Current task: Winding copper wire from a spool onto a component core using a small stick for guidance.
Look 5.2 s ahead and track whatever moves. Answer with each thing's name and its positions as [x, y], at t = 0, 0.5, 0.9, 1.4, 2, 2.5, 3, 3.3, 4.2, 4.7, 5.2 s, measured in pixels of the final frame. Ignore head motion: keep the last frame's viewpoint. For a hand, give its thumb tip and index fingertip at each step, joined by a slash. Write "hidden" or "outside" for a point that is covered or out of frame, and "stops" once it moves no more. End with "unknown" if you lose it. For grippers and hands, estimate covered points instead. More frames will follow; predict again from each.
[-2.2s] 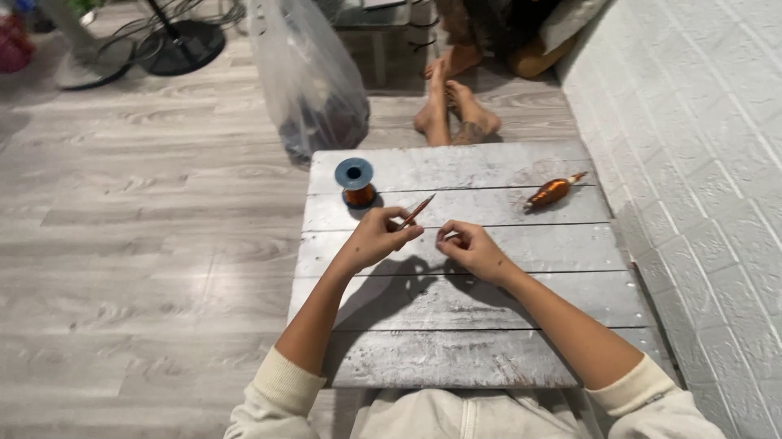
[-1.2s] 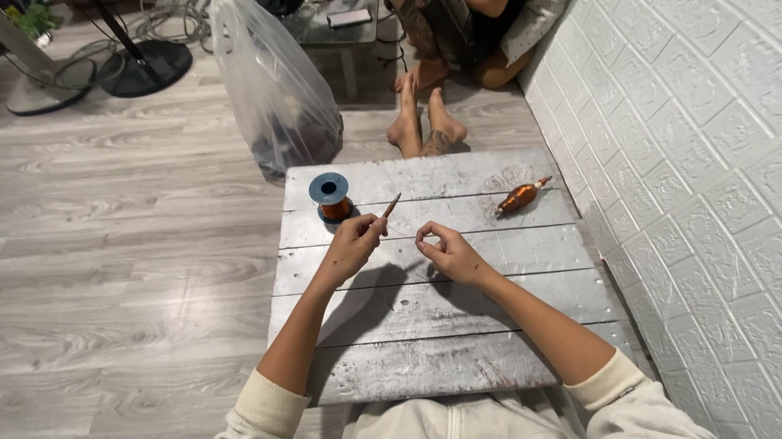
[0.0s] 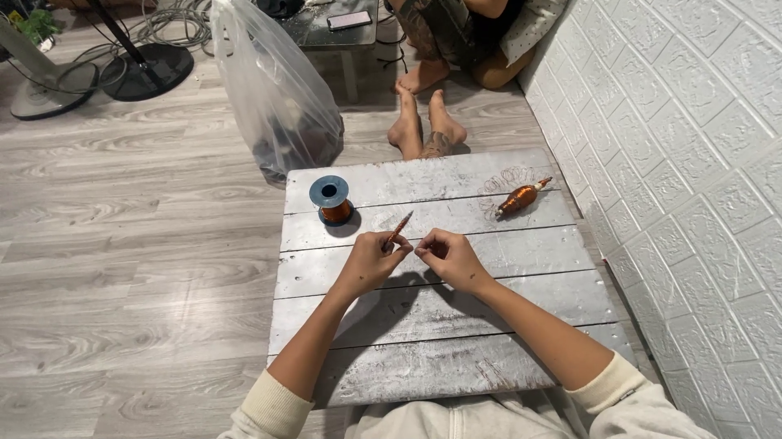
thin stick wrapped with copper wire: [397, 230] [401, 233] [396, 232] [393, 221] [395, 219] [403, 230] [407, 235] [412, 239] [411, 245] [410, 248] [425, 286]
left hand: [404, 252]/[406, 251] [405, 254]/[406, 254] [404, 254]/[404, 253] [393, 228]/[393, 249] [392, 228]/[397, 239] [399, 239]/[404, 252] [406, 243]/[406, 256] [411, 245]/[410, 257] [418, 294]/[412, 305] [403, 257]/[405, 274] [417, 287]/[414, 306]
right hand: [420, 256]/[419, 254] [421, 254]/[416, 249] [423, 255]/[418, 251] [425, 244]/[420, 252] [431, 246]/[431, 243] [423, 256]/[421, 243] [420, 259]/[420, 253] [418, 259]/[420, 261] [420, 275]/[421, 275] [422, 264]/[417, 261] [421, 271]/[418, 273]

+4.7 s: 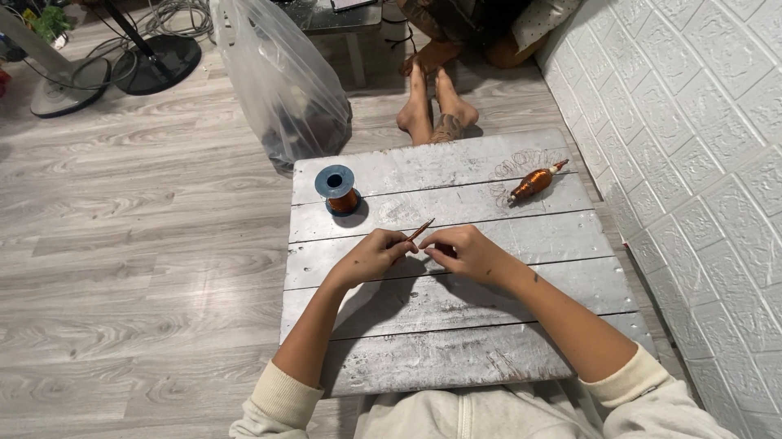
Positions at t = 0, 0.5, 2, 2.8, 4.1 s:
thin stick wrapped with copper wire: [415, 234] [431, 272] [422, 217] [426, 222] [419, 224]
left hand: [409, 243]/[411, 260] [423, 274]/[421, 293] [421, 225]/[419, 253] [423, 227]/[418, 254] [413, 238]/[417, 236]
right hand: [428, 250]/[422, 247] [427, 258]/[424, 259] [435, 237]/[432, 236] [434, 236]/[430, 241] [430, 248]/[428, 247]

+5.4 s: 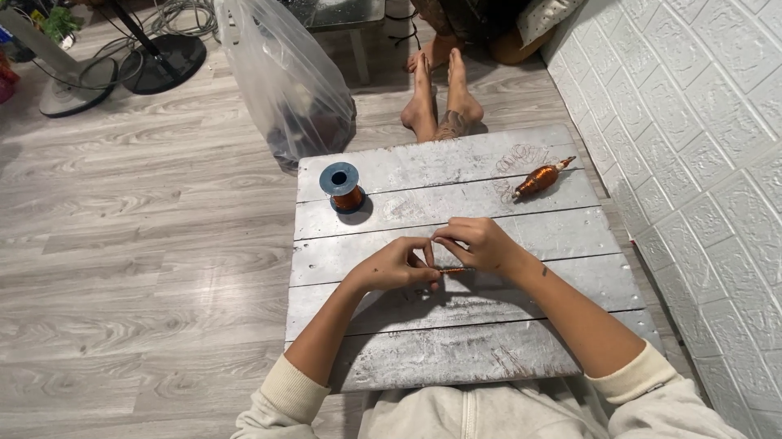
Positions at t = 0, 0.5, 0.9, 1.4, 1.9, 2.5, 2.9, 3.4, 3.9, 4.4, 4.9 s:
thin stick wrapped with copper wire: [447, 271] [421, 218] [425, 222] [443, 274] [420, 206] [446, 279] [423, 227] [434, 258] [427, 231] [404, 201] [400, 200]
left hand: [437, 276]/[434, 270] [414, 234]/[417, 216] [416, 234]/[414, 231] [432, 275]/[429, 269] [415, 220]/[410, 214] [436, 277]/[433, 277] [414, 238]/[418, 225] [426, 256]/[419, 242] [417, 241]/[419, 231] [407, 214]/[416, 224] [402, 212]/[409, 223]
right hand: [438, 238]/[432, 238] [436, 241]/[431, 240] [438, 240]/[427, 239] [439, 245]/[437, 248] [441, 231]/[434, 231] [439, 255]/[442, 255] [434, 251]/[430, 248] [441, 244]/[436, 244] [434, 254]/[433, 251] [491, 202]/[473, 186] [570, 190]/[550, 167]

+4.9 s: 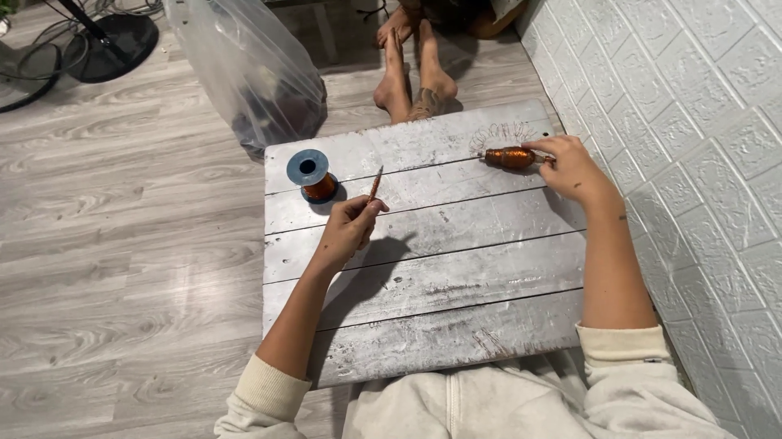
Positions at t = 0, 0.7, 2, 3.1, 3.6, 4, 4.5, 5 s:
thin stick wrapped with copper wire: [374, 189] [371, 188] [268, 167] [157, 180] [93, 199] [266, 168] [248, 171] [223, 161]
bulky copper-wound spindle core: [513, 159] [513, 152] [550, 120] [563, 121] [523, 131] [483, 153] [461, 216] [516, 182]
left hand: [377, 202]/[385, 212] [374, 200]/[382, 212] [275, 174]/[290, 183] [174, 182]/[191, 187] [114, 197]/[133, 197] [272, 176]/[281, 184] [254, 178]/[261, 177] [232, 167]/[243, 161]
right hand: [548, 167]/[527, 145] [508, 163]/[517, 135] [570, 112]/[546, 112] [567, 116]/[558, 113] [538, 123]/[514, 128] [488, 149]/[476, 147] [461, 223]/[451, 207] [522, 195]/[519, 173]

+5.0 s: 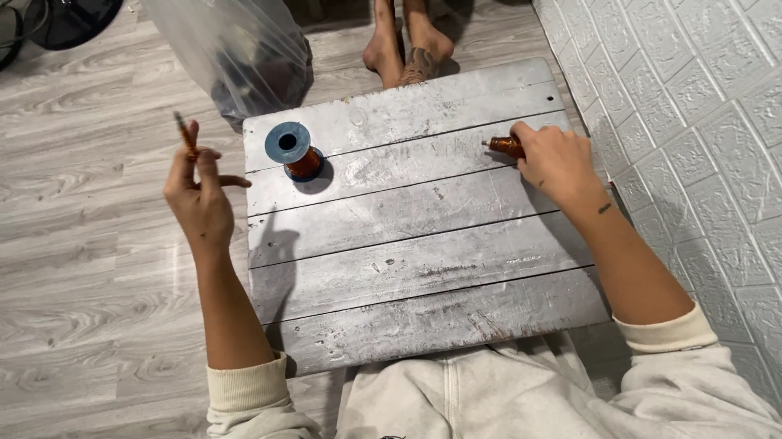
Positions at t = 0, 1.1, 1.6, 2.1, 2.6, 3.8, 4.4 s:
thin stick wrapped with copper wire: [188, 139] [419, 224] [430, 266] [379, 183] [362, 182] [375, 184] [405, 225]
left hand: [200, 146]/[212, 138] [405, 247]/[393, 244] [412, 266]/[404, 253] [364, 197]/[355, 182] [349, 195]/[343, 177] [364, 200]/[372, 220] [395, 228]/[397, 250]
right hand: [524, 162]/[522, 137] [414, 235]/[405, 239] [426, 224]/[418, 232] [402, 235]/[390, 229] [406, 227]/[390, 224] [407, 210]/[398, 213] [417, 212]/[416, 209]

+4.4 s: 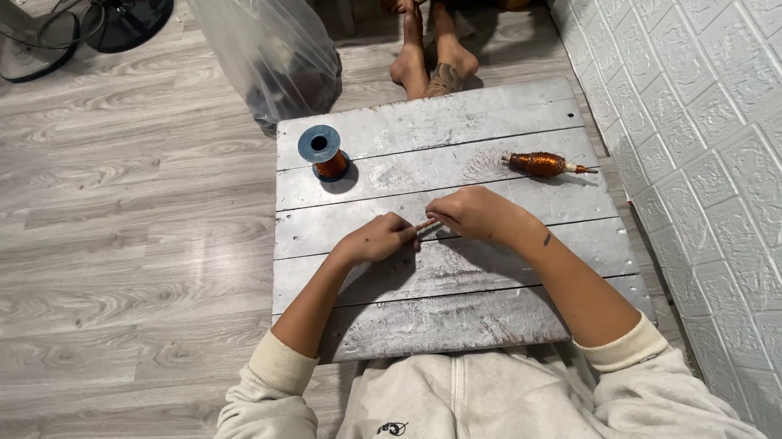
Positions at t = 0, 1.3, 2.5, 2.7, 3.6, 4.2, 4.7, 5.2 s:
thin stick wrapped with copper wire: [423, 227] [427, 228] [426, 199] [446, 234] [421, 188] [441, 250] [400, 184] [332, 162]
left hand: [412, 229]/[413, 251] [416, 229]/[413, 252] [422, 205]/[405, 236] [437, 237]/[413, 259] [420, 195]/[406, 226] [432, 249]/[416, 270] [401, 194]/[388, 224] [333, 170]/[350, 209]
right hand: [435, 214]/[434, 212] [433, 219]/[430, 219] [438, 208]/[426, 209] [437, 217]/[432, 219] [439, 206]/[429, 205] [438, 220]/[439, 222] [428, 219]/[415, 211] [466, 178]/[442, 153]

